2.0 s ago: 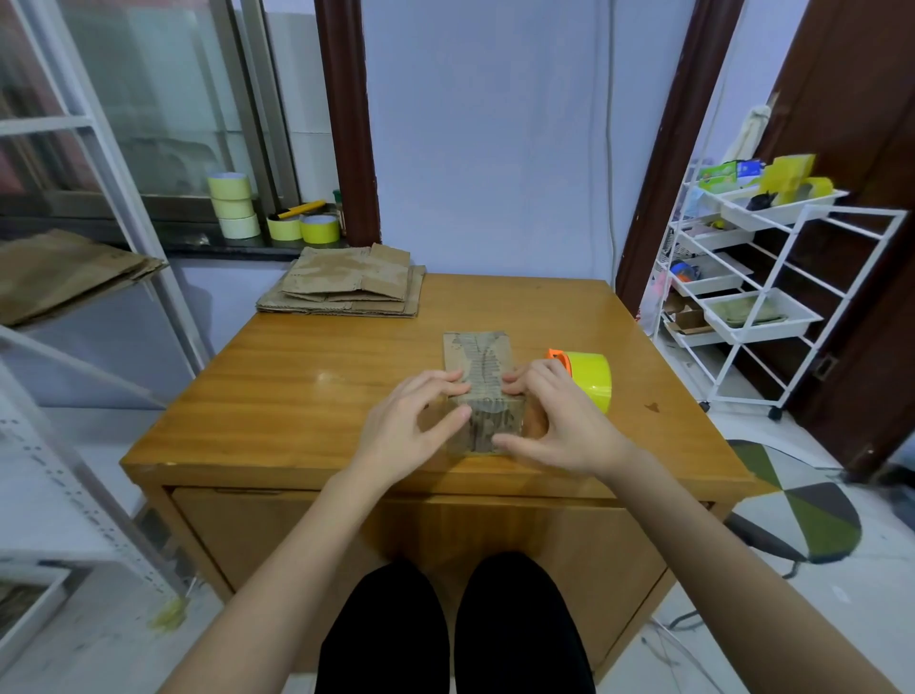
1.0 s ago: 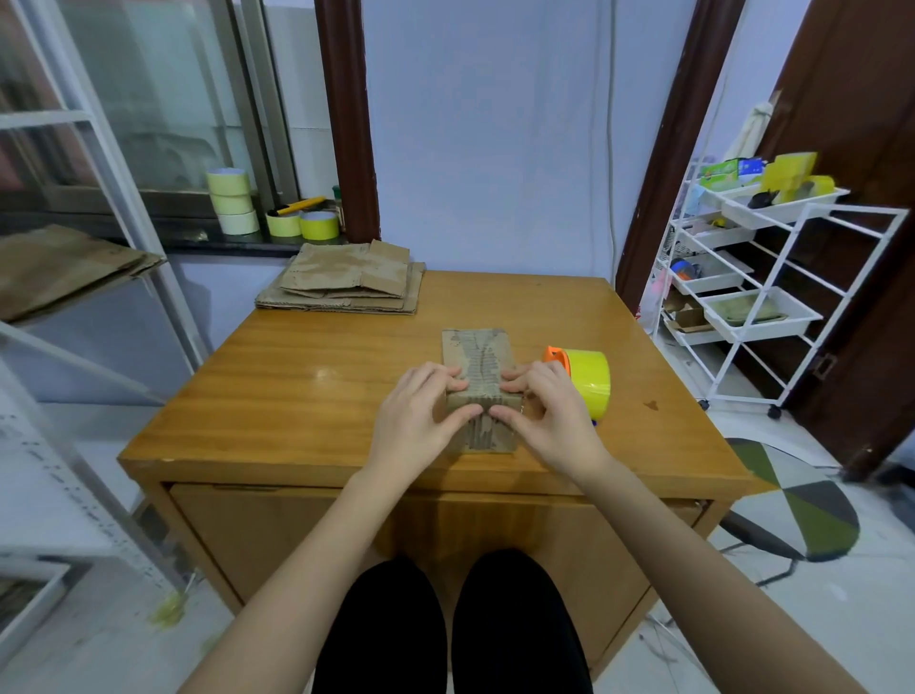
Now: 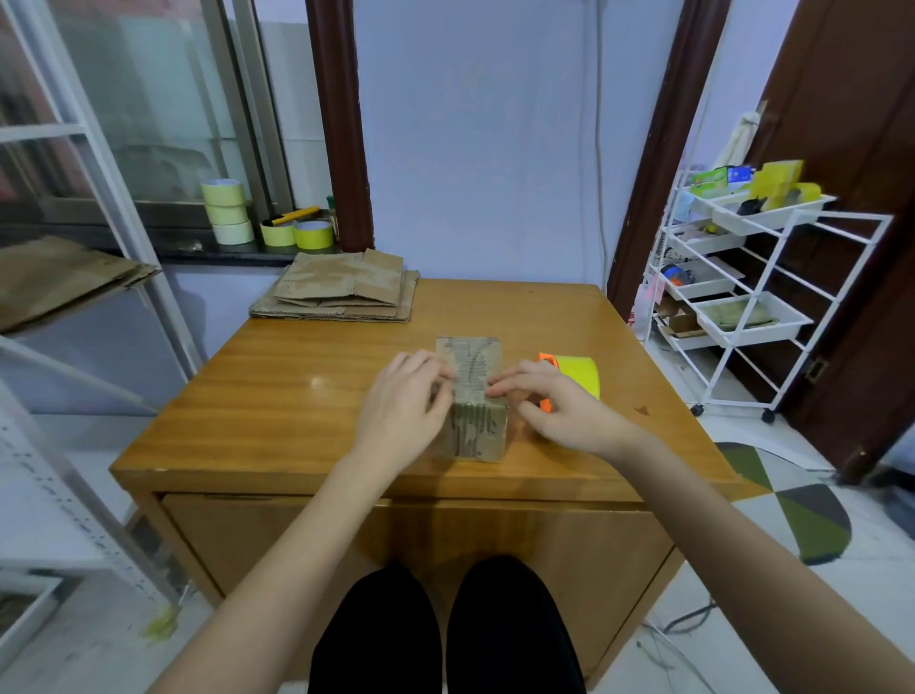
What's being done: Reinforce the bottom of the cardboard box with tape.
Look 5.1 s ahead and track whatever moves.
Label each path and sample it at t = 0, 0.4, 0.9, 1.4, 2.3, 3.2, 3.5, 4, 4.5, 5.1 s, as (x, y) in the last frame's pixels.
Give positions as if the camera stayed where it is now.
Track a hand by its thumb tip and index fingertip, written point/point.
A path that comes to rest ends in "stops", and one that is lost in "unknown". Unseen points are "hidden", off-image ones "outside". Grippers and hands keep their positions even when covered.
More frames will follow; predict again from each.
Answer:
small cardboard box: (470, 396) (470, 390) (457, 417) (452, 408) (455, 399) (463, 395) stops
blue and orange tape dispenser with yellow roll: (573, 378) (573, 378) (573, 378) (573, 378) (573, 378) (598, 393) (620, 384) (665, 364) (641, 367) (608, 378)
left hand: (452, 376)/(456, 374) (473, 416)/(475, 410) (421, 404)/(406, 417) (413, 353)/(420, 341) (428, 326)/(428, 311) (563, 409)/(569, 392) (568, 430)/(567, 357) (595, 373)/(590, 328) (589, 347)/(592, 317) (545, 282)/(552, 272)
right hand: (516, 401)/(483, 398) (464, 352)/(437, 328) (458, 363)/(457, 375) (465, 379)/(476, 376) (491, 359)/(503, 364) (564, 428)/(583, 407) (579, 410)/(599, 391) (618, 347)/(645, 304) (582, 355)/(606, 282) (508, 379)/(505, 303)

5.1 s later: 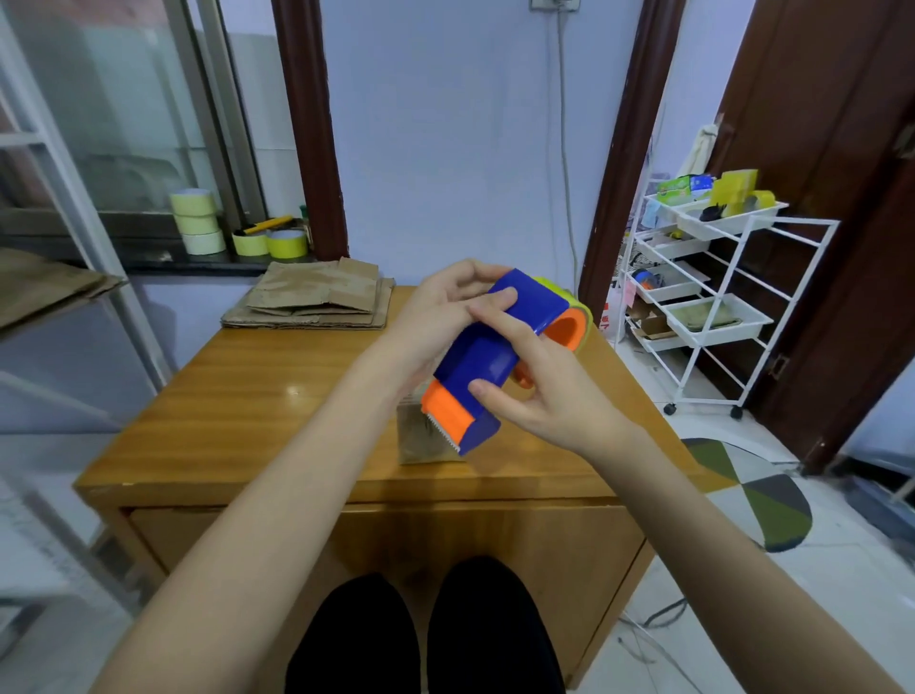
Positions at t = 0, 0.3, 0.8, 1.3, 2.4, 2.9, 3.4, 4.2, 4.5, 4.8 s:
blue and orange tape dispenser with yellow roll: (505, 353) (527, 340) (523, 334) (519, 337) (538, 352) (577, 348) (578, 369) (558, 359) (550, 358) (545, 357)
left hand: (508, 285)/(515, 276) (421, 326)/(439, 322) (437, 346)/(458, 350) (454, 349)/(466, 351) (447, 357)/(453, 373) (392, 363)/(391, 382) (376, 370)/(375, 382) (376, 364)/(372, 385) (377, 371)/(371, 392) (381, 375)/(376, 393)
right hand: (474, 379)/(470, 306) (505, 353)/(543, 309) (506, 339)/(564, 302) (501, 334)/(565, 303) (515, 340)/(579, 315) (541, 350)/(609, 319) (551, 363)/(615, 336) (513, 370)/(565, 330) (507, 372)/(553, 329) (503, 370)/(546, 327)

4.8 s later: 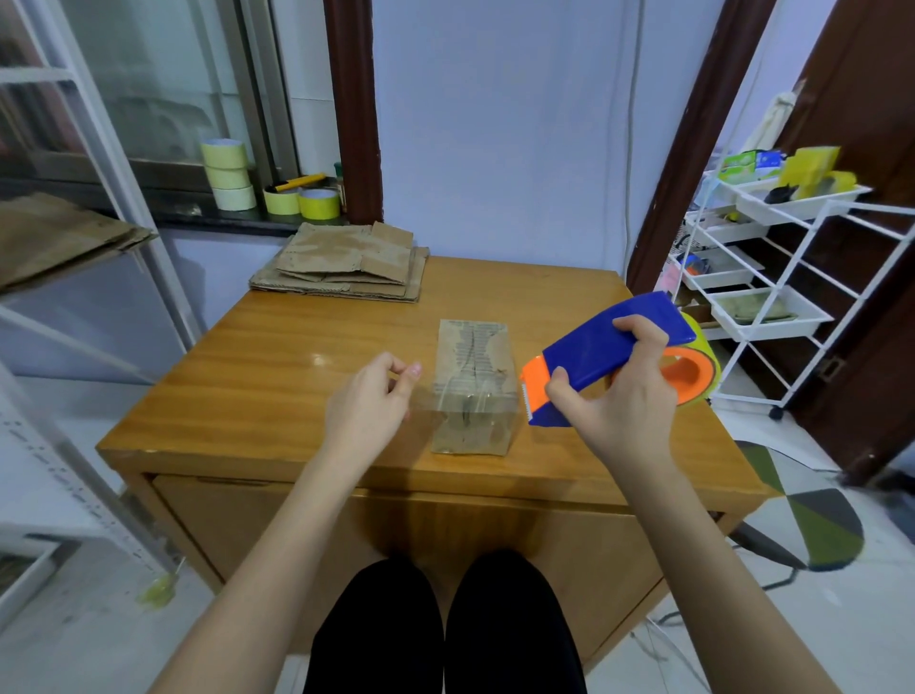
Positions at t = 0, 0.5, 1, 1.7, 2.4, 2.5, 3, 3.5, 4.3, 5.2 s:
blue and orange tape dispenser with yellow roll: (620, 359) (615, 358) (613, 358) (614, 360) (612, 363) (611, 363) (611, 363) (610, 363) (609, 370) (635, 377)
left hand: (418, 358)/(411, 377) (426, 371)/(431, 393) (426, 371)/(424, 403) (429, 392)/(422, 411) (462, 422)/(423, 368) (455, 415)/(424, 371) (458, 427)/(452, 351) (470, 408)/(484, 348) (494, 436)/(500, 361) (480, 409)/(494, 380)
right hand: (561, 366)/(616, 321) (550, 367)/(601, 328) (545, 368)/(595, 328) (548, 365)/(596, 327) (548, 365)/(597, 326) (547, 366)/(597, 327) (546, 366)/(595, 328) (545, 365)/(595, 329) (553, 369)/(605, 338) (605, 359)/(658, 340)

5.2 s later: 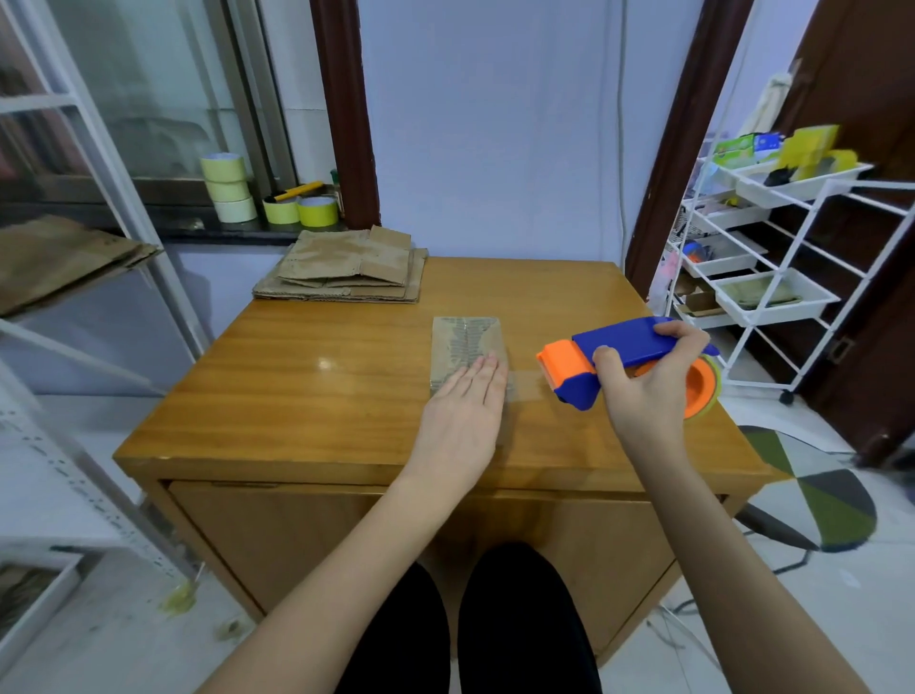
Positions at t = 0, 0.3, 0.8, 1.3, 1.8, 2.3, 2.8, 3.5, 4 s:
blue and orange tape dispenser with yellow roll: (629, 363) (631, 359) (589, 333) (584, 344) (586, 371) (644, 344) (580, 311) (586, 375) (585, 380)
left hand: (480, 402)/(493, 374) (483, 401)/(495, 377) (481, 409)/(493, 374) (482, 412)/(494, 378) (484, 419)/(495, 378) (493, 428)/(498, 383) (525, 386)/(515, 335) (515, 386)/(515, 341) (506, 406)/(498, 353)
right hand: (600, 347)/(651, 326) (600, 339)/(648, 319) (532, 331)/(566, 301) (525, 341)/(555, 312) (535, 360)/(563, 336) (601, 331)/(644, 261) (559, 345)/(585, 263) (589, 420)/(597, 384) (597, 433)/(614, 395)

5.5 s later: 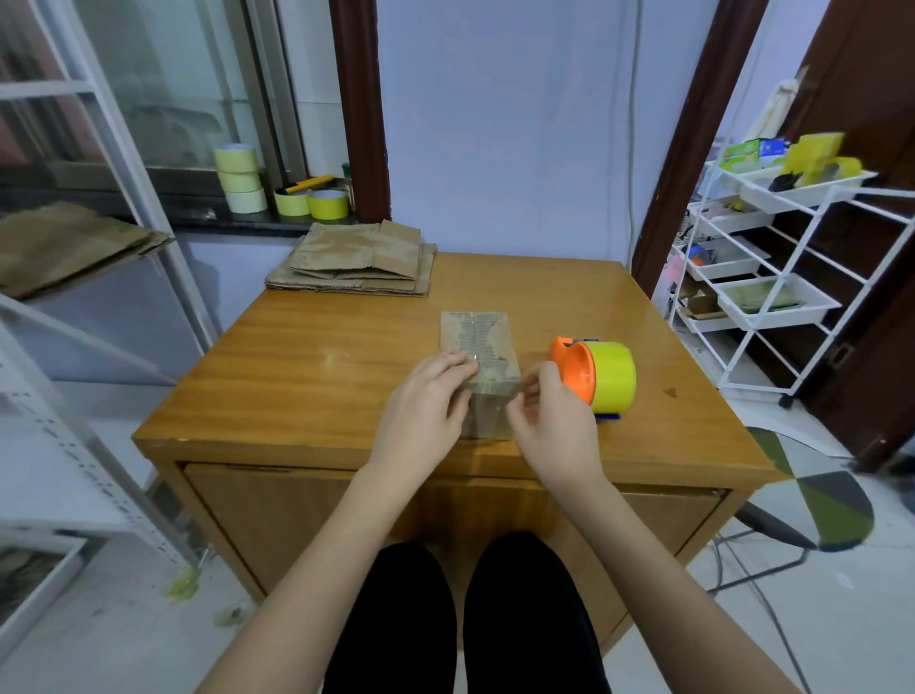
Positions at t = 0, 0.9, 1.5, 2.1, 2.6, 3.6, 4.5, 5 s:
small cardboard box: (480, 372) (486, 380) (481, 382) (479, 377) (479, 376) (480, 378) (480, 380) (449, 381)
left hand: (467, 387)/(474, 355) (437, 399)/(478, 365) (446, 400)/(475, 364) (462, 386)/(477, 363) (458, 402)/(472, 365) (466, 396)/(472, 372) (450, 384)/(472, 366) (490, 385)/(486, 360)
right hand: (515, 393)/(524, 384) (525, 407)/(506, 372) (503, 401)/(509, 381) (505, 386)/(510, 373) (510, 390)/(504, 370) (499, 388)/(514, 375) (515, 387)/(514, 385) (502, 362)/(512, 354)

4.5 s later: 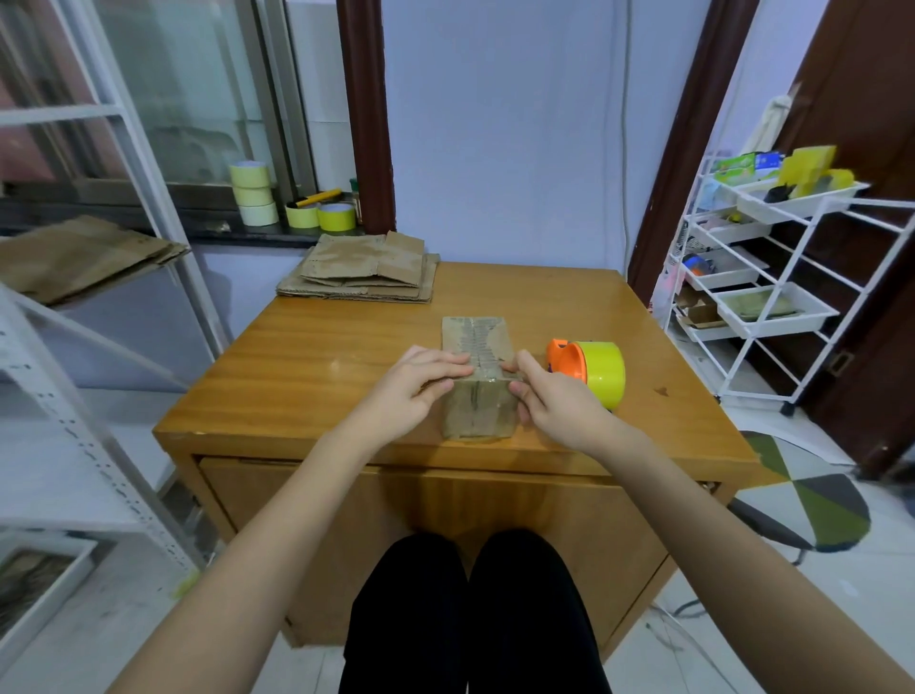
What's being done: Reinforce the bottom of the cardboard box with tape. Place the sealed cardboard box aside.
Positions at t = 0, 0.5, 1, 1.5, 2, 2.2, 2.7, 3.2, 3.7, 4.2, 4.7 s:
small cardboard box: (479, 376) (450, 377) (454, 383) (459, 376) (473, 287) (477, 275) (486, 312) (485, 308) (480, 234) (474, 242) (468, 245)
left hand: (450, 380)/(471, 364) (487, 380)/(484, 357) (387, 358)/(381, 343) (416, 344)/(404, 348) (435, 259)/(411, 268) (443, 246)/(428, 259) (458, 291)/(438, 300) (454, 285)/(438, 296) (454, 212)/(440, 222) (450, 224)/(439, 234) (445, 224)/(426, 221)
right hand: (512, 383)/(510, 380) (500, 360)/(509, 354) (513, 353)/(525, 364) (498, 346)/(492, 366) (523, 257)/(510, 277) (524, 252)/(517, 271) (526, 299)/(522, 313) (520, 290)/(518, 305) (509, 210)/(523, 228) (500, 220)/(512, 233) (493, 215)/(506, 224)

